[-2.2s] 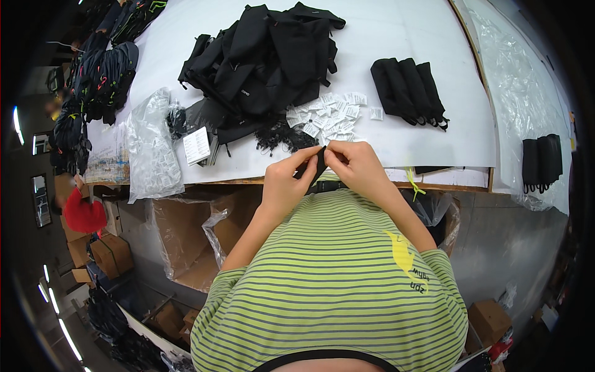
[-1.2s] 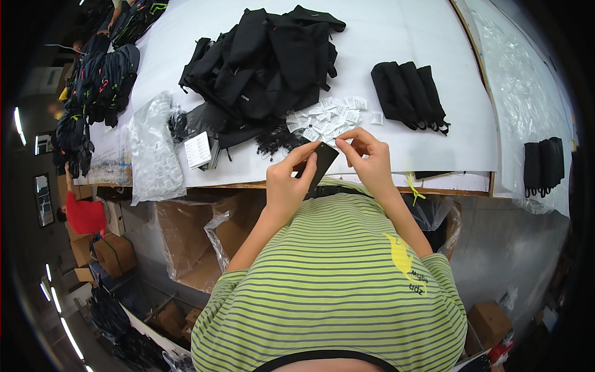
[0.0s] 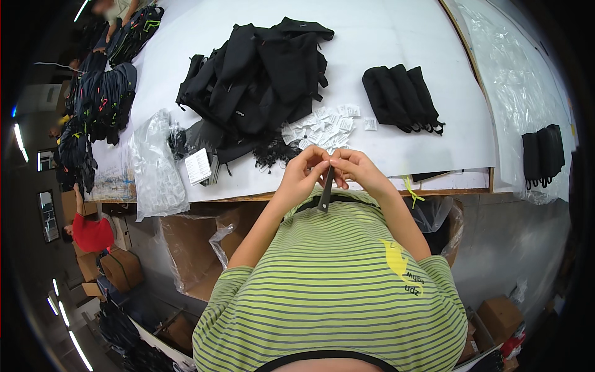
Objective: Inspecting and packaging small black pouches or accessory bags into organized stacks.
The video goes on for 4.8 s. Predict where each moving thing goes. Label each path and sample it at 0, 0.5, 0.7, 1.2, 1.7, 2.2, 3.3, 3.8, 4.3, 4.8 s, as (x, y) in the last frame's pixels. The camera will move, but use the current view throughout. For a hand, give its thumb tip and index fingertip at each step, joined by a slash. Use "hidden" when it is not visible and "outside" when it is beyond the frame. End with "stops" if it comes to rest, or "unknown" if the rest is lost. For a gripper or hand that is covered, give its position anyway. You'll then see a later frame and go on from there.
black hang tag card: (326, 189) (338, 175) (342, 172) (341, 162) (344, 158) (349, 167) hidden hidden (390, 196) (389, 207)
black zippered pouch: (286, 67) (286, 67) (289, 69) (331, 122) (326, 130) (327, 137) (331, 145) (336, 154) (347, 169) (343, 188)
thin black tag string: (331, 160) (355, 150) (358, 145) (344, 149) (328, 153) (342, 150) (338, 161) hidden hidden hidden
left hand: (327, 161)/(326, 160) (320, 95)/(320, 100) (319, 100)/(315, 104) (329, 146)/(333, 140) (312, 141)/(312, 142) (336, 155)/(336, 154) (337, 163)/(332, 162) (367, 197)/(363, 194) (324, 160)/(333, 153) (327, 177)/(332, 167)
right hand: (333, 160)/(333, 170) (356, 151)/(351, 154) (357, 151)/(353, 154) (344, 150)/(342, 146) (350, 150)/(350, 146) (348, 145)/(348, 151) (342, 156)/(345, 165) (352, 150)/(349, 158) (354, 157)/(360, 150) (347, 168)/(354, 162)

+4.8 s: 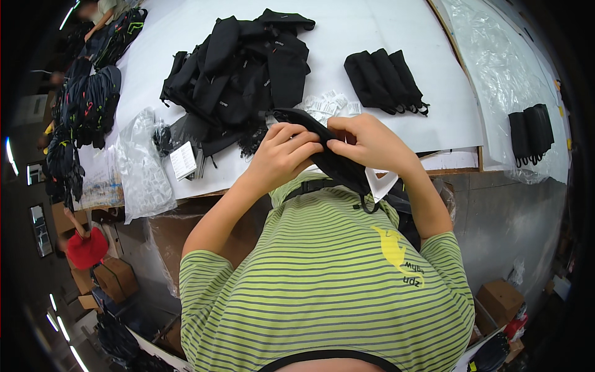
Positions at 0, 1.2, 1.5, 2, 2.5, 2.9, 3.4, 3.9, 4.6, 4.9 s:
black hang tag card: (379, 183) (393, 137) (367, 95) (357, 106) hidden hidden hidden hidden hidden hidden
black zippered pouch: (330, 153) (289, 184) (309, 176) (310, 178) (329, 172) (337, 161) (343, 139) (303, 114) (322, 139) (298, 119)
thin black tag string: hidden (348, 147) (365, 125) hidden hidden hidden hidden hidden hidden hidden
left hand: (313, 158)/(317, 146) (282, 191)/(282, 187) (302, 188)/(292, 177) (305, 189)/(294, 180) (322, 170)/(321, 159) (303, 122)/(302, 106) (331, 128)/(329, 117) (286, 110)/(285, 99) (317, 116)/(321, 112) (285, 97)/(296, 96)
right hand: (333, 146)/(339, 139) (391, 149)/(392, 144) (370, 87)/(358, 98) (359, 94)/(356, 111) (330, 159)/(336, 155) (351, 175)/(364, 167) (350, 153)/(361, 149) (351, 119)/(347, 121) (346, 94)/(348, 91) (325, 146)/(328, 142)

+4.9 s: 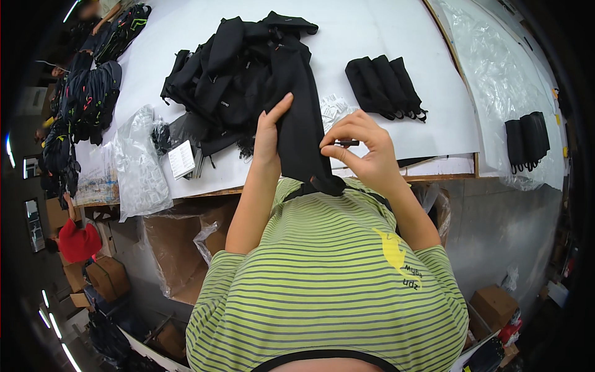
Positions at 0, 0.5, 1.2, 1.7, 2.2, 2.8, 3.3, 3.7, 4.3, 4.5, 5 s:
black zippered pouch: (299, 121) (290, 113) (314, 140) (371, 89) (362, 87) stops
black hang tag card: hidden hidden hidden hidden hidden hidden hidden hidden (188, 148) (182, 147) (278, 149)
thin black tag string: hidden hidden hidden hidden (262, 160) (271, 166) (293, 160) (317, 149) (337, 160) (345, 151) (289, 132)
left hand: (289, 98)/(299, 98) (273, 97)/(284, 95) (285, 135)/(280, 122) (262, 139)/(260, 135) (271, 163)/(265, 161) (276, 167)/(271, 166) (305, 170)/(287, 166) (303, 179)/(289, 174) (198, 147)/(169, 150) (190, 145)/(167, 143) (284, 146)/(282, 133)
right hand: (328, 148)/(331, 143) (331, 150)/(324, 127) (350, 136)/(352, 119) (401, 109)/(405, 100) (422, 109)/(426, 97) (425, 104)/(430, 94) (297, 149)/(291, 159) (335, 104)/(324, 118) (344, 129)/(342, 145) (342, 133)/(343, 147) (293, 137)/(303, 140)

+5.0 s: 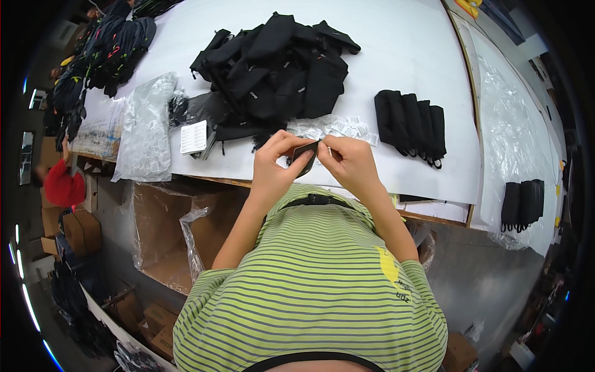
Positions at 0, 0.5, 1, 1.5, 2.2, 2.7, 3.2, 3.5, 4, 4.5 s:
black hang tag card: (303, 155) (307, 155) (309, 153) (310, 153) (322, 168) (321, 156) (340, 154) (360, 156) (375, 168) (353, 160)
black zippered pouch: (288, 93) (288, 93) (288, 93) (288, 93) (288, 93) (288, 93) (290, 90) (308, 106) (310, 132) (316, 135)
black zippered pouch: (324, 86) (324, 86) (324, 86) (324, 86) (324, 86) (324, 86) (324, 86) (370, 113) (377, 120) (377, 120)
black zippered pouch: hidden hidden hidden hidden hidden hidden hidden (314, 73) (328, 106) (328, 106)
thin black tag string: (318, 142) (324, 145) (329, 144) (329, 144) (326, 152) (330, 155) (349, 170) (369, 173) (385, 162) (331, 164)
left hand: (309, 154)/(311, 142) (313, 157)/(317, 143) (315, 157)/(319, 145) (317, 153)/(322, 141) (318, 152)/(326, 150) (320, 139)/(319, 141) (287, 80)/(272, 74) (292, 90)/(283, 79) (325, 160)/(340, 152) (325, 167)/(323, 164)
right hand: (321, 148)/(328, 154) (324, 153)/(332, 159) (331, 151)/(332, 148) (332, 151)/(335, 150) (335, 155)/(339, 151) (333, 157)/(333, 160) (348, 158)/(349, 161) (368, 161)/(365, 164) (379, 169)/(376, 168) (338, 170)/(339, 167)

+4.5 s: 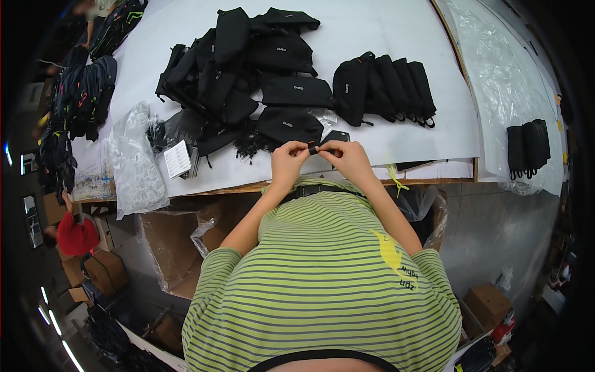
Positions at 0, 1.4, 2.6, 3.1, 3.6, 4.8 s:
black hang tag card: (336, 139) hidden (323, 168) (335, 169) hidden hidden
black zippered pouch: (289, 126) (287, 133) (285, 132) (287, 123) (294, 140) (289, 159)
left hand: (310, 153)/(307, 150) (302, 149)/(304, 148) (310, 159)/(308, 160) (310, 165)/(304, 157) (292, 160)/(293, 148) (287, 190)/(281, 175)
right hand: (322, 154)/(323, 150) (319, 157)/(319, 152) (312, 154)/(312, 155) (300, 142)/(304, 135) (321, 151)/(324, 143) (331, 170)/(320, 130)

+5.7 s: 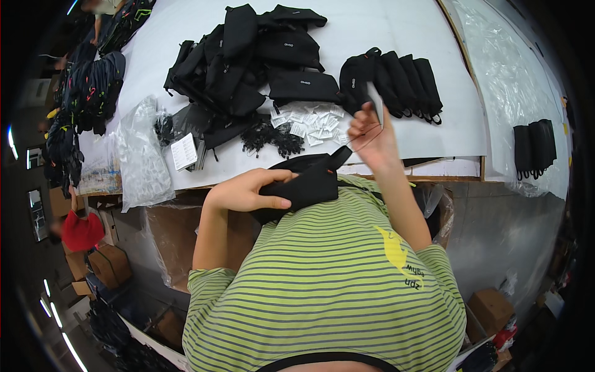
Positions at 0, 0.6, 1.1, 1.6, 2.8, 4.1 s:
black zippered pouch: (297, 184) (322, 158) (326, 166) (347, 140) (304, 103) (282, 102)
white desiccant packet: hidden hidden (308, 109) (336, 110) hidden hidden
left hand: (291, 206)/(295, 188) (306, 172)/(307, 159) (311, 110)/(306, 105) (328, 107)/(326, 103) (308, 108)/(303, 95) (275, 98)/(286, 93)
right hand: (384, 100)/(372, 108) (327, 143)/(346, 142) (345, 185)/(355, 172) (360, 163)/(367, 155) (351, 128)/(343, 144) (330, 148)/(333, 129)

